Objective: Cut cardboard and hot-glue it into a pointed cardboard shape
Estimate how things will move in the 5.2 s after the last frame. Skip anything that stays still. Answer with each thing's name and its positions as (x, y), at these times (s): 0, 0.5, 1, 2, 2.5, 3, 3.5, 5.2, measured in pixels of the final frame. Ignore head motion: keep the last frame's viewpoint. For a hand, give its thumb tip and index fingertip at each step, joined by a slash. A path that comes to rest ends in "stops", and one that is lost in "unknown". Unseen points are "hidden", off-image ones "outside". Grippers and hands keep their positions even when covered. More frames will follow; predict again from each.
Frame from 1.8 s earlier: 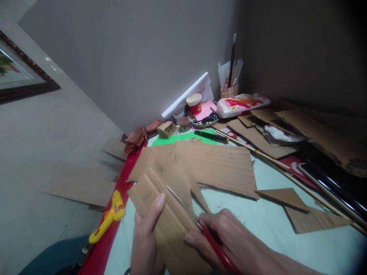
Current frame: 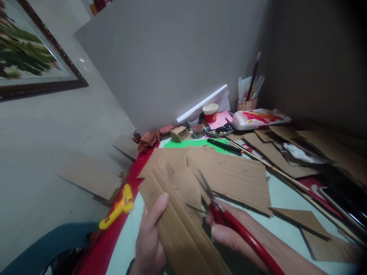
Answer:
red-handled scissors: (216, 207) (208, 224) (211, 229) (215, 230) (215, 218) (240, 193) (237, 197) hidden
rectangular cardboard piece with print on one side: (178, 225) (181, 224) (182, 224) (185, 227) (184, 222) (175, 238) (191, 200) (157, 188)
left hand: (169, 193)/(166, 187) (178, 195)/(161, 180) (182, 194)/(165, 182) (185, 195)/(168, 184) (174, 193)/(167, 184) outside/(210, 256) (178, 192)/(164, 177) (175, 190)/(167, 179)
right hand: (210, 227)/(217, 236) (203, 255)/(210, 252) (203, 240)/(216, 257) (202, 229)/(214, 256) (203, 226)/(224, 243) (224, 209)/(218, 219) (217, 236)/(221, 219) unknown

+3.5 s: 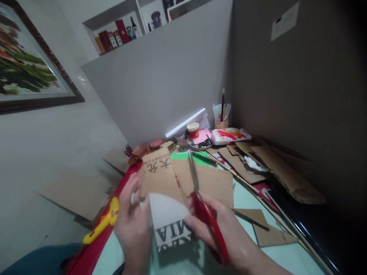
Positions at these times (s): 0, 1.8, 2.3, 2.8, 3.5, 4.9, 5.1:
red-handled scissors: (197, 196) hidden hidden (205, 186) (210, 164) (197, 189) (188, 201)
rectangular cardboard piece with print on one side: (165, 200) (142, 196) (148, 198) (175, 208) (172, 220) (154, 196) (141, 194)
left hand: (155, 194)/(145, 183) (156, 196)/(152, 188) (166, 201)/(166, 200) (190, 228)/(188, 220) (173, 226)/(177, 209) (171, 191)/(164, 182) (158, 187)/(150, 178)

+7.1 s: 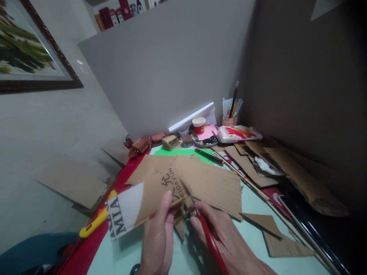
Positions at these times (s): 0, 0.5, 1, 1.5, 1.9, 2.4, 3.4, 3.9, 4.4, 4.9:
red-handled scissors: (198, 212) (199, 209) (200, 205) (204, 204) (202, 203) (205, 201) (219, 186) (232, 188) (204, 202) (190, 215)
rectangular cardboard piece with print on one side: (147, 202) (149, 204) (155, 202) (160, 201) (159, 202) (162, 203) (168, 199) (178, 185) (145, 209) (134, 209)
left hand: (167, 191)/(160, 181) (171, 193)/(164, 183) (176, 192)/(169, 182) (182, 197)/(175, 186) (181, 196)/(173, 184) (187, 199)/(184, 191) (180, 203)/(180, 193) (175, 202)/(201, 209) (180, 198)/(183, 202) (167, 192)/(164, 191)
right hand: (190, 215)/(192, 223) (187, 213)/(194, 223) (191, 205)/(193, 218) (189, 205)/(201, 217) (190, 202)/(196, 216) (193, 198)/(202, 214) (204, 200)/(205, 173) (203, 196)/(216, 183) (183, 220)/(190, 207) (182, 231)/(189, 230)

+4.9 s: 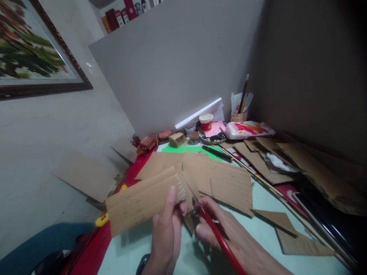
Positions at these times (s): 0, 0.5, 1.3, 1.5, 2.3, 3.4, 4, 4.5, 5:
red-handled scissors: (200, 209) (201, 216) (202, 214) (206, 213) (208, 212) (214, 209) (216, 205) (233, 181) (230, 171)
rectangular cardboard piece with print on one side: (146, 200) (147, 204) (156, 203) (157, 204) (159, 209) (163, 212) (167, 210) (149, 188) (165, 171)
left hand: (177, 185)/(173, 185) (185, 188)/(177, 188) (187, 188)/(190, 199) (190, 192)/(190, 195) (189, 194)/(186, 184) (199, 203)/(204, 202) (207, 208)/(206, 222) (187, 200)/(190, 198) (168, 192)/(163, 180)
right hand: (192, 223)/(199, 223) (191, 231)/(195, 226) (195, 213)/(190, 223) (190, 214)/(194, 221) (195, 208)/(197, 225) (199, 203)/(205, 221) (202, 200)/(207, 219) (220, 175)/(217, 187) (234, 181)/(234, 176)

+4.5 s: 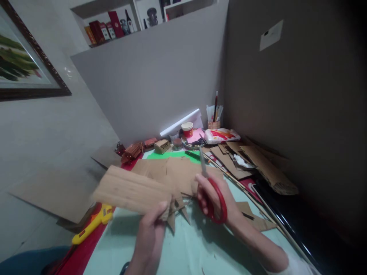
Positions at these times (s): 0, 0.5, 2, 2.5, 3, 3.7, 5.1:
red-handled scissors: (206, 179) (207, 172) (212, 177) (212, 177) (212, 177) (212, 177) (206, 168)
rectangular cardboard piece with print on one side: (133, 192) (148, 176) (155, 180) (154, 179) (169, 194) (155, 184) (139, 192)
left hand: (169, 200)/(171, 198) (152, 195)/(147, 184) (152, 191)/(150, 186) (151, 191)/(150, 184) (151, 200)/(150, 191) (158, 191)/(159, 189) (159, 189)/(159, 192)
right hand: (195, 174)/(194, 185) (211, 180)/(211, 176) (177, 274)/(172, 245) unknown

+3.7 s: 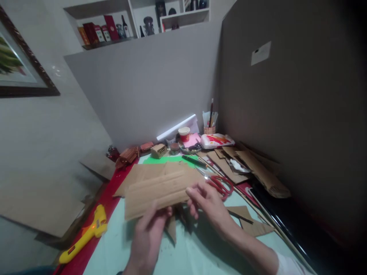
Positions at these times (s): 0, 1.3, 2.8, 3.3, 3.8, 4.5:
red-handled scissors: (213, 181) (205, 173) (204, 178) stops
rectangular cardboard piece with print on one side: (157, 192) (142, 202) (179, 212) (206, 166) (217, 171) (219, 172)
pointed cardboard cutout: (171, 220) (171, 220) (171, 220) (171, 220) (171, 220) (167, 207)
left hand: (159, 198)/(160, 196) (161, 197)/(160, 199) (197, 241)/(199, 209) (205, 244)/(203, 244) (159, 232)/(161, 238) (165, 219)/(148, 194)
right hand: (184, 186)/(188, 195) (205, 180)/(208, 174) (194, 200)/(197, 207) (211, 178)/(217, 179) (226, 169)/(232, 159) (176, 193)/(179, 192)

